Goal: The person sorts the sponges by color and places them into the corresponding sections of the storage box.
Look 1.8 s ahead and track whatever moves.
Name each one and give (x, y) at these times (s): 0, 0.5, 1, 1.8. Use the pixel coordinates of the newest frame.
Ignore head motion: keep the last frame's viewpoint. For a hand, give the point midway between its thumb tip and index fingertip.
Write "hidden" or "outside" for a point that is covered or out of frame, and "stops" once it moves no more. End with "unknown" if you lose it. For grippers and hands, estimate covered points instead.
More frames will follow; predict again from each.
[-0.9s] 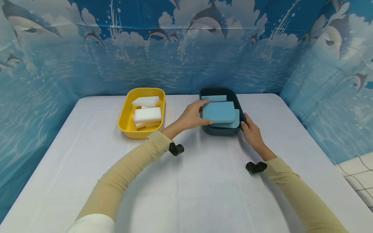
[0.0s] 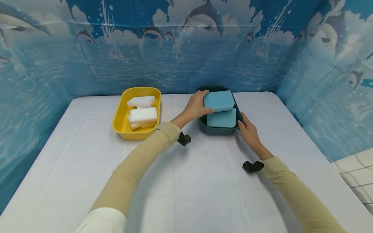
left hand: (217, 100) (218, 97) (219, 98) (201, 102)

